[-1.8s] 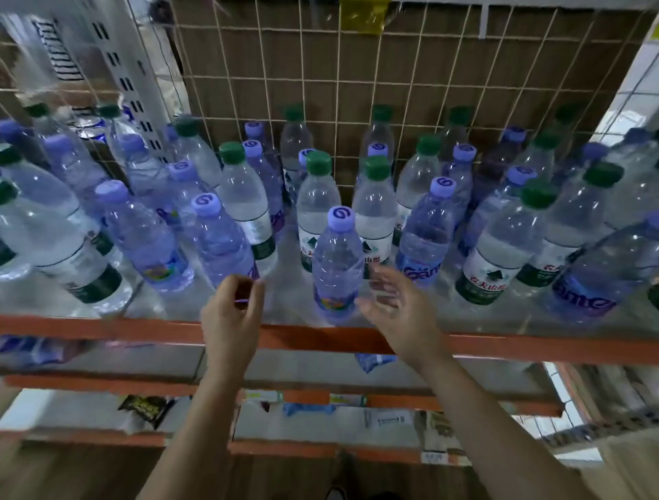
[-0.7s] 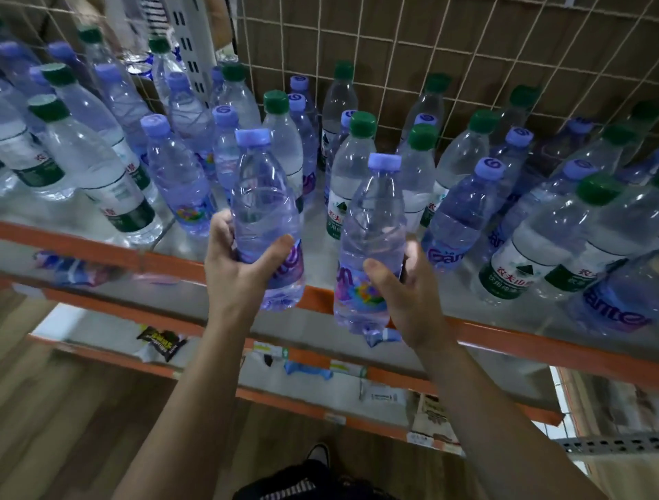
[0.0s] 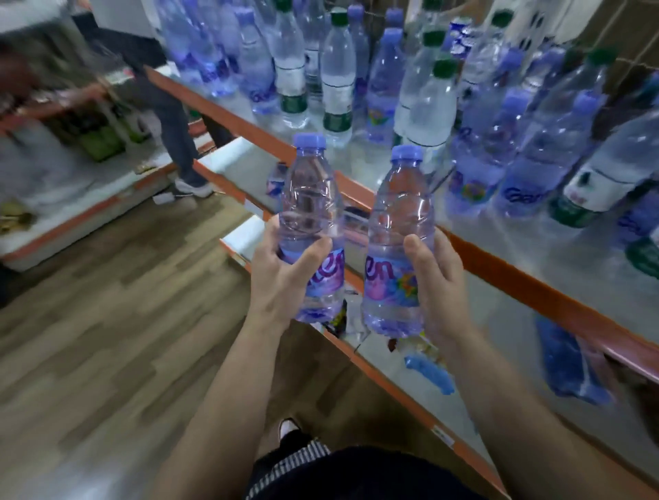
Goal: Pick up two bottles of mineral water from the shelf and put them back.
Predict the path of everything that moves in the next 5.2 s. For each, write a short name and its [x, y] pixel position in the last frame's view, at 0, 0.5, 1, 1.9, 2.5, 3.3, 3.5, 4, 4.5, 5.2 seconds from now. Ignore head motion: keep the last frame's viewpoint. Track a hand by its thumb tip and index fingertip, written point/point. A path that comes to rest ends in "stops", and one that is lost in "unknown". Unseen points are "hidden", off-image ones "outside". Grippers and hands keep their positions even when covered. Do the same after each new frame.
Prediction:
purple-capped Ganten water bottle: [311, 229] [200, 148] [206, 66] [235, 54] [229, 55] stops
purple-capped Ganten water bottle: [397, 242] [269, 159] [256, 82] [252, 86] [271, 92] [309, 97] [308, 96] [308, 104] stops
green-capped Nongfu water bottle: [289, 62] [289, 62] [289, 62] [289, 62] [289, 62] [289, 62] [289, 62] [289, 62] [292, 55] [260, 62]
green-capped Nongfu water bottle: [338, 77] [338, 77] [338, 77] [338, 77] [338, 77] [338, 77] [338, 77] [338, 77] [344, 73] [329, 90]
left hand: [327, 236]/[314, 219] [211, 149]/[209, 141] [213, 68]/[211, 64] [235, 66]/[234, 47] [224, 49]/[218, 30] [245, 125]/[252, 126] [244, 123]/[251, 125] [257, 76]/[266, 65] [289, 63]/[293, 42] [250, 55]/[263, 51]
right hand: [401, 232]/[396, 224] [262, 145]/[269, 146] [240, 73]/[256, 70] [226, 74]/[262, 72] [239, 79]/[280, 78] [282, 99]/[311, 83] [281, 97]/[311, 77] [317, 81]/[335, 84] [325, 69]/[356, 67] [316, 74]/[348, 77]

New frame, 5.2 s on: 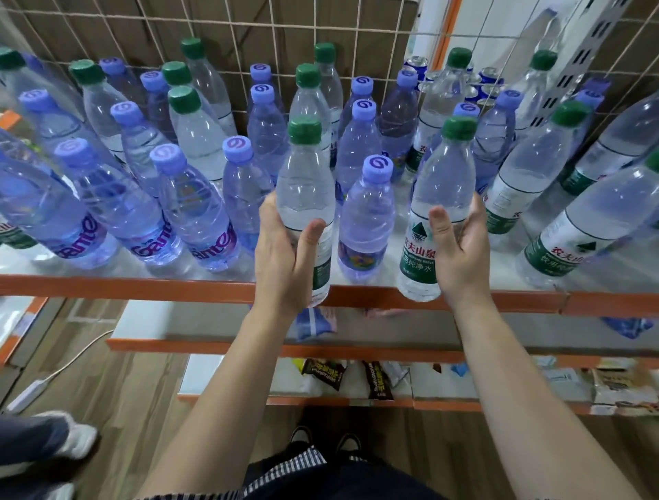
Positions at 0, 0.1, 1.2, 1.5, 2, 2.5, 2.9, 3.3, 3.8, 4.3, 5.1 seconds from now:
green-capped Nongfu water bottle: [306, 211] [304, 221] outside outside outside outside outside outside outside outside outside
green-capped Nongfu water bottle: [438, 211] [440, 219] outside outside outside outside outside outside outside outside outside
left hand: [316, 217]/[289, 190] [313, 224]/[291, 198] outside outside outside outside outside outside outside outside outside
right hand: [432, 204]/[448, 183] [438, 207]/[454, 188] outside outside outside outside outside outside outside outside outside

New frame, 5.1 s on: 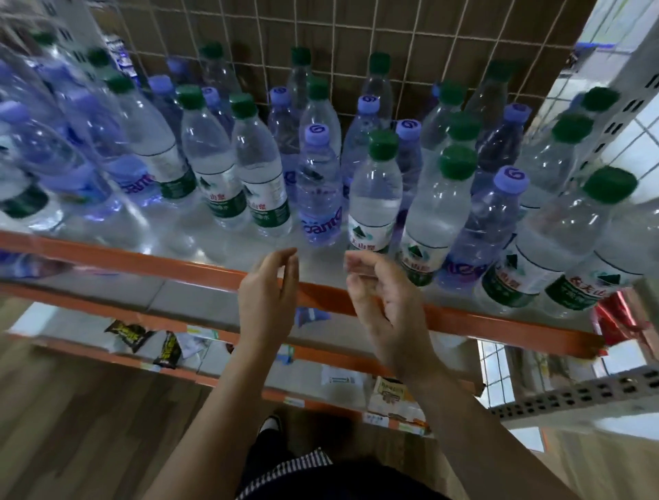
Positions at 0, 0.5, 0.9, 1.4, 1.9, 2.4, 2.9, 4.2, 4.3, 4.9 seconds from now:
purple-capped Ganten water bottle: [319, 186] [319, 186] [330, 185] [293, 203] [158, 212] [95, 218] [65, 227] outside outside outside
purple-capped Ganten water bottle: [57, 165] [57, 165] [57, 165] [57, 165] [57, 165] [59, 154] outside outside outside outside
left hand: [291, 257]/[294, 251] [218, 227]/[227, 220] [224, 236]/[232, 230] [212, 231]/[220, 222] [81, 199]/[52, 181] [84, 176]/[62, 159] [4, 211]/[12, 192] outside outside outside
right hand: [354, 275]/[346, 253] [292, 207]/[343, 192] [302, 193]/[350, 186] [274, 216]/[308, 206] [146, 226]/[176, 212] [84, 219]/[117, 218] [51, 232]/[93, 216] outside outside outside

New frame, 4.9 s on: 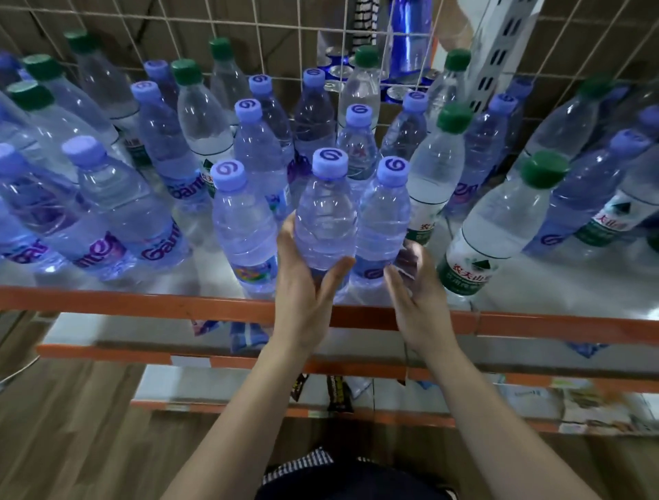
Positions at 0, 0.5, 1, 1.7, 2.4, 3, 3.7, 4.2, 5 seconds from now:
green-capped Nongfu water bottle: [496, 227] [496, 227] [496, 227] [511, 224] [601, 228] outside outside outside outside
green-capped Nongfu water bottle: [433, 175] [433, 175] [433, 175] [433, 175] [433, 169] [572, 272] outside outside outside
left hand: [351, 249]/[301, 214] [342, 248]/[289, 211] [343, 289]/[335, 269] [464, 241]/[445, 212] [454, 197]/[401, 171] [596, 263]/[550, 242] outside outside outside
right hand: [387, 265]/[399, 240] [389, 278]/[392, 256] [464, 270]/[465, 263] [485, 257]/[503, 219] [581, 237]/[583, 212] outside/[650, 245] outside outside outside

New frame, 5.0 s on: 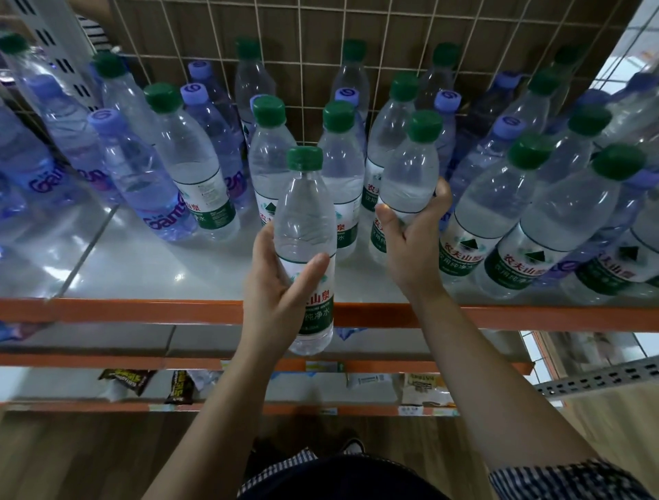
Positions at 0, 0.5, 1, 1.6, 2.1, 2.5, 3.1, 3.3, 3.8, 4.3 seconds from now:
green-capped Nongfu water bottle: [406, 188] [417, 177] [423, 176] [423, 176] hidden hidden hidden hidden hidden hidden
green-capped Nongfu water bottle: [306, 250] [316, 248] [373, 204] [402, 207] hidden hidden hidden hidden hidden hidden
purple-capped Ganten water bottle: [74, 139] [74, 139] [74, 139] [74, 139] [74, 139] [74, 139] [72, 132] [82, 131] [21, 167] outside
purple-capped Ganten water bottle: [141, 177] [141, 177] [141, 177] [141, 177] [141, 177] [141, 177] [126, 185] [129, 186] [98, 186] outside
left hand: [321, 253]/[296, 222] [336, 257]/[309, 218] [402, 225]/[359, 188] [414, 238]/[372, 201] [122, 238]/[129, 226] [42, 210]/[58, 203] [80, 151]/[65, 132] [101, 149]/[82, 135] [45, 179]/[27, 162] outside
right hand: [383, 205]/[425, 178] [389, 198]/[438, 175] [415, 303]/[409, 285] [408, 298]/[400, 282] [181, 246]/[180, 216] [73, 152]/[118, 113] [103, 190]/[153, 140] [102, 203]/[142, 167] [79, 208]/[130, 168] outside

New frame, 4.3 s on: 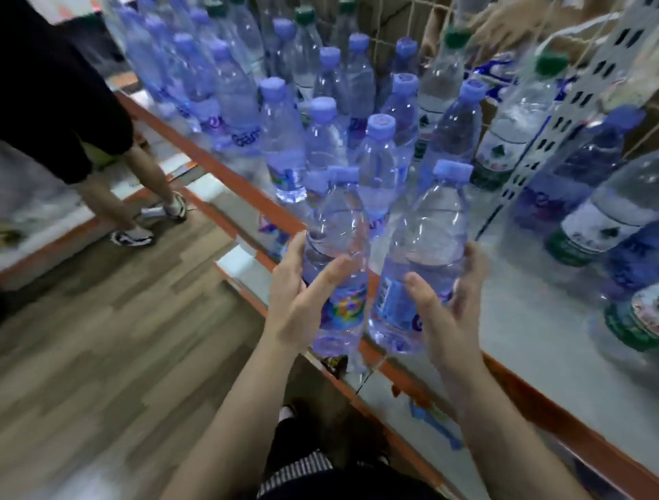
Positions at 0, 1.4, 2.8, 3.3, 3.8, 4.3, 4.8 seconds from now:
purple-capped Ganten water bottle: [337, 263] [165, 112] [181, 114] [238, 104] [247, 114] [168, 56] hidden
purple-capped Ganten water bottle: [420, 258] [238, 108] [266, 91] [269, 70] [269, 70] hidden hidden
left hand: [347, 250]/[336, 228] [175, 118]/[184, 106] [183, 120]/[204, 118] [240, 121]/[252, 106] [251, 133]/[257, 113] outside outside
right hand: [404, 276]/[438, 241] [234, 132]/[265, 110] [261, 145]/[291, 135] [247, 179]/[257, 185] [241, 167]/[246, 169] [177, 9]/[184, 10] outside

